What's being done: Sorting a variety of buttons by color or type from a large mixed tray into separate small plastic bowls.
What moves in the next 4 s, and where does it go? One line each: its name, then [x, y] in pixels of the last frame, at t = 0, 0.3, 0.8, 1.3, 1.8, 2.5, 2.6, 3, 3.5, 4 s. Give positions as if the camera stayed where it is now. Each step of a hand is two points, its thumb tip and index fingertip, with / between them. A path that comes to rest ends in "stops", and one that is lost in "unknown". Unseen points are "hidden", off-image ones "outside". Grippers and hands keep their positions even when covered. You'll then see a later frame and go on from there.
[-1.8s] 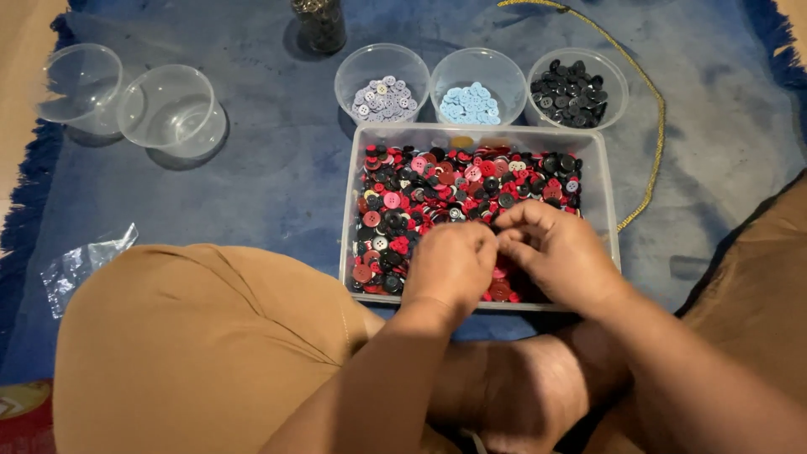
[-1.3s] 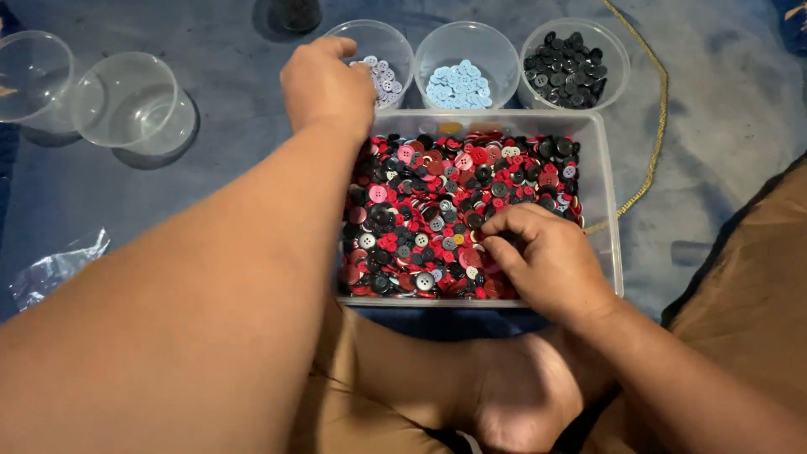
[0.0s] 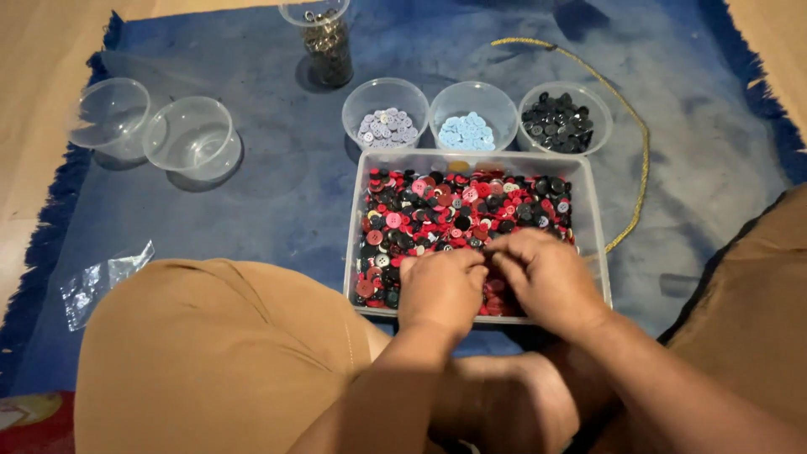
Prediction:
left hand: [478, 272]/[482, 267] [472, 274]/[475, 268] [470, 271]/[479, 276] [472, 276]/[477, 279] [466, 270]/[473, 261] [460, 279]/[469, 270] [458, 279]/[471, 269] [451, 276]/[467, 268] [467, 277]/[473, 270] [468, 273]/[468, 279]
right hand: [500, 262]/[489, 255] [497, 276]/[484, 272] [509, 267]/[486, 251] [504, 283]/[493, 277] [593, 108]/[593, 100] [527, 273]/[519, 263] [524, 273]/[516, 265] [486, 286]/[483, 278] [502, 273]/[501, 272] [516, 263]/[508, 259]

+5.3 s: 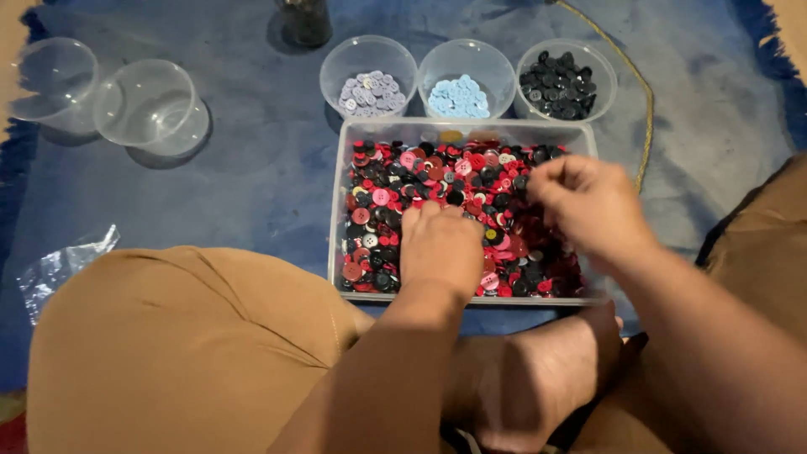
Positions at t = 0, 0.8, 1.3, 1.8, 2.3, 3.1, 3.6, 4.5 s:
left hand: [467, 238]/[477, 241] [465, 242]/[475, 243] [475, 246]/[488, 235] [481, 254]/[488, 239] [477, 248]/[478, 231] [452, 239]/[468, 218] [428, 261]/[436, 268] [433, 258]/[439, 273]
right hand: [539, 183]/[534, 184] [548, 168]/[540, 161] [504, 240]/[492, 227] [491, 258]/[480, 236] [492, 263]/[481, 248] [584, 90]/[582, 84] [450, 286]/[454, 277] [460, 282]/[466, 276]

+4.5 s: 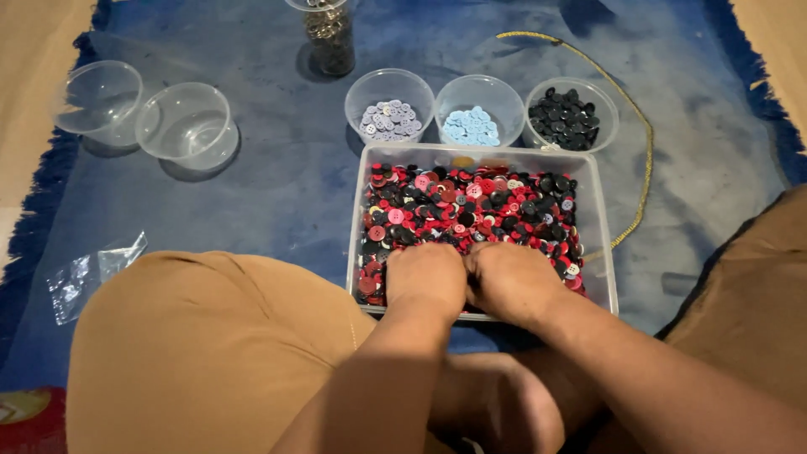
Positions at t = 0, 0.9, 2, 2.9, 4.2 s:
left hand: [444, 266]/[448, 281] [456, 265]/[461, 251] [439, 265]/[441, 277] [483, 270]/[484, 268] [506, 275]/[510, 269]
right hand: [468, 290]/[473, 285] [488, 264]/[485, 261] [466, 298]/[476, 292] [504, 272]/[500, 275] [517, 267]/[511, 258]

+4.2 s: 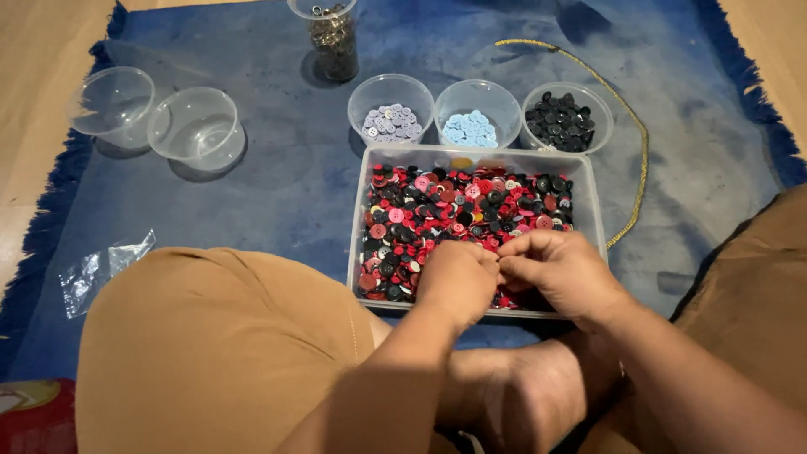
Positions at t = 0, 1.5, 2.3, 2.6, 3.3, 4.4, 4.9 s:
left hand: [494, 271]/[499, 266] [438, 279]/[453, 281] [451, 248]/[454, 255] [455, 249]/[457, 257] [467, 252]/[466, 262] [382, 123]/[381, 136] [423, 219]/[421, 212]
right hand: [505, 263]/[499, 254] [495, 220]/[493, 212] [482, 255]/[479, 250] [486, 262]/[486, 258] [505, 231]/[506, 237] [460, 244]/[453, 238] [466, 262]/[449, 243]

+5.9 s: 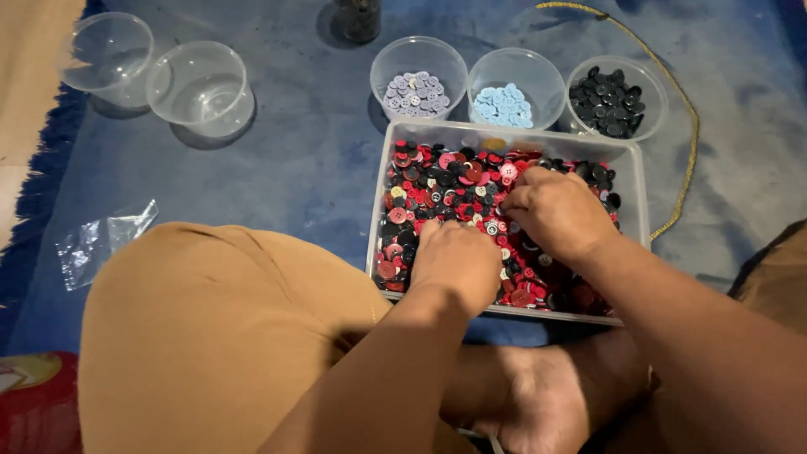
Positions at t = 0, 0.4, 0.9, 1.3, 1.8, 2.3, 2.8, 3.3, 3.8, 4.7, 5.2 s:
light blue button: [503, 284] [503, 284] [503, 284] [503, 284] [503, 284] [508, 261] [513, 239] [518, 216] hidden hidden hidden
left hand: [475, 262]/[480, 274] [520, 228]/[515, 224] [440, 145]/[439, 162] [425, 90]/[439, 89] [500, 216]/[509, 212] [482, 249]/[481, 251] [490, 254]/[500, 266] [487, 225]/[493, 232] [485, 243]/[496, 232] [442, 241]/[458, 231] [452, 242]/[466, 226]
right hand: [513, 215]/[510, 211] [540, 237]/[536, 236] [528, 232]/[526, 226] [553, 198]/[555, 210] [539, 232]/[531, 226] [537, 262]/[537, 250] [513, 267]/[512, 261] [533, 216]/[532, 224] [507, 206]/[488, 196] [519, 264]/[507, 272] [523, 247]/[492, 211]

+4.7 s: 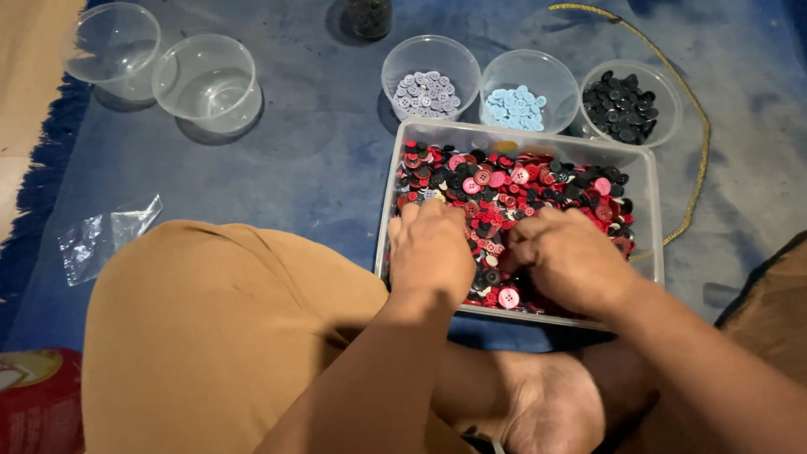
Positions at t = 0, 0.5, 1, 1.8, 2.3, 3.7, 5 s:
left hand: [447, 239]/[464, 229] [458, 241]/[472, 224] [468, 253]/[478, 238] [475, 254]/[469, 249] [474, 231]/[473, 236] [468, 237]/[482, 223] [471, 237]/[483, 236]
right hand: [525, 265]/[511, 272] [530, 248]/[499, 210] [536, 281]/[504, 283] [522, 222]/[519, 216] [525, 208]/[530, 213] [527, 206]/[526, 195] [547, 246]/[532, 237]

